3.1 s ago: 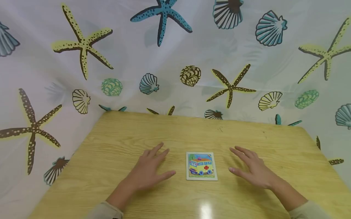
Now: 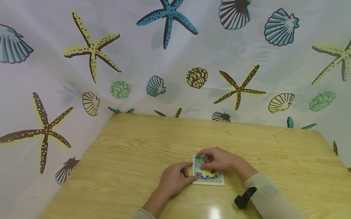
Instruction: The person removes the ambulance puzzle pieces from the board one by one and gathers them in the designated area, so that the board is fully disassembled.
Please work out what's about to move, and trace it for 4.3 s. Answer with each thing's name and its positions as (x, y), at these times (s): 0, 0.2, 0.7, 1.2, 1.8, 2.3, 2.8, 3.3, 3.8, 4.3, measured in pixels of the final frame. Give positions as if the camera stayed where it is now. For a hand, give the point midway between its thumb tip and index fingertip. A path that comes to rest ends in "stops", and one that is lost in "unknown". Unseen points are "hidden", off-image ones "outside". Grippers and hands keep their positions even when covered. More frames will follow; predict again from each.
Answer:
green tree puzzle piece: (199, 161) (199, 161) (199, 161) (201, 160) (202, 161) (210, 160) (226, 159) (227, 162) stops
right hand: (187, 157) (187, 158) (186, 157) (187, 154) (188, 155) (198, 152) (213, 153) (214, 155) (208, 152) (196, 154)

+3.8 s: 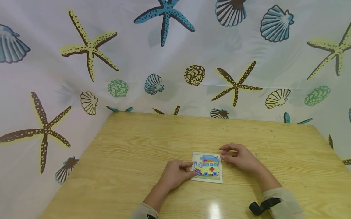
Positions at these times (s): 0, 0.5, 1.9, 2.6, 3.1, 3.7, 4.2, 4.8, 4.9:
blue puzzle piece with ambulance siren: (207, 158) (207, 158) (207, 157) (207, 157) (210, 155) (222, 156) (235, 157) (239, 158) hidden
right hand: (207, 149) (195, 151) (190, 152) (193, 152) (196, 150) (209, 150) (220, 150) (222, 149) (217, 149)

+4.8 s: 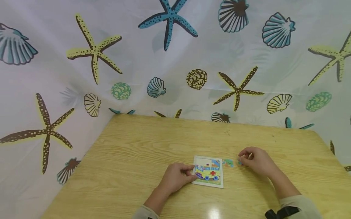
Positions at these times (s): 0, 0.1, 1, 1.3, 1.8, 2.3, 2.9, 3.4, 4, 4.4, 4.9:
blue and orange corner puzzle piece: (216, 163) (216, 163) (218, 164) (218, 163) (218, 163) (219, 161) (227, 163) (241, 161) (259, 162) (261, 164) (262, 165)
right hand: (223, 153) (218, 153) (198, 158) (200, 160) (200, 161) (202, 157) (213, 154) (225, 153) (241, 153) (244, 155) (230, 152)

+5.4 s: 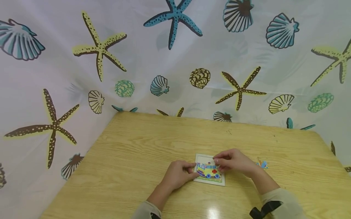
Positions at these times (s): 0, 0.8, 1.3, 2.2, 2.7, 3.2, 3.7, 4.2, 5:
ambulance windshield puzzle piece: (201, 167) (202, 167) (204, 164) (229, 170) (231, 174) stops
yellow puzzle piece with ambulance window: (209, 168) (209, 168) (209, 168) (209, 168) (209, 168) (209, 168) (209, 168) (209, 167) (216, 169)
right hand: (202, 155) (194, 160) (196, 157) (217, 161) (220, 166) (212, 159) (201, 157) (197, 157) (203, 161)

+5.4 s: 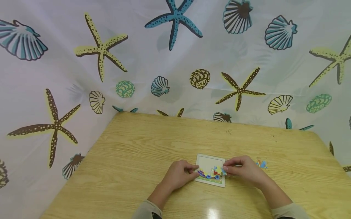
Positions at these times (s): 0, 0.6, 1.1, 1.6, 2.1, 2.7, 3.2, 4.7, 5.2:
yellow puzzle piece with ambulance window: (222, 171) (238, 173) (247, 176) stops
red cross puzzle piece: (217, 172) (217, 172) (217, 172) (217, 172) (217, 172) (217, 172) (217, 172) (217, 172) (231, 171)
right hand: (210, 161) (224, 163) (233, 167) (225, 161) (208, 160) (205, 163) (205, 161) (204, 163) (216, 162)

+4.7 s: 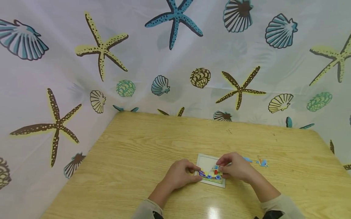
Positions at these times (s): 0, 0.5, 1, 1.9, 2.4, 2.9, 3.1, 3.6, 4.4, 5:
red cross puzzle piece: (218, 170) (231, 169) (248, 173) (267, 175) stops
purple bumper corner puzzle piece: (202, 175) (202, 175) (202, 175) (202, 175) (202, 175) (202, 175) (202, 175) (201, 173) (204, 173) (219, 170)
right hand: (204, 162) (216, 160) (232, 164) (250, 166) (222, 159) (204, 159) (196, 159) (191, 161) (195, 161) (207, 161)

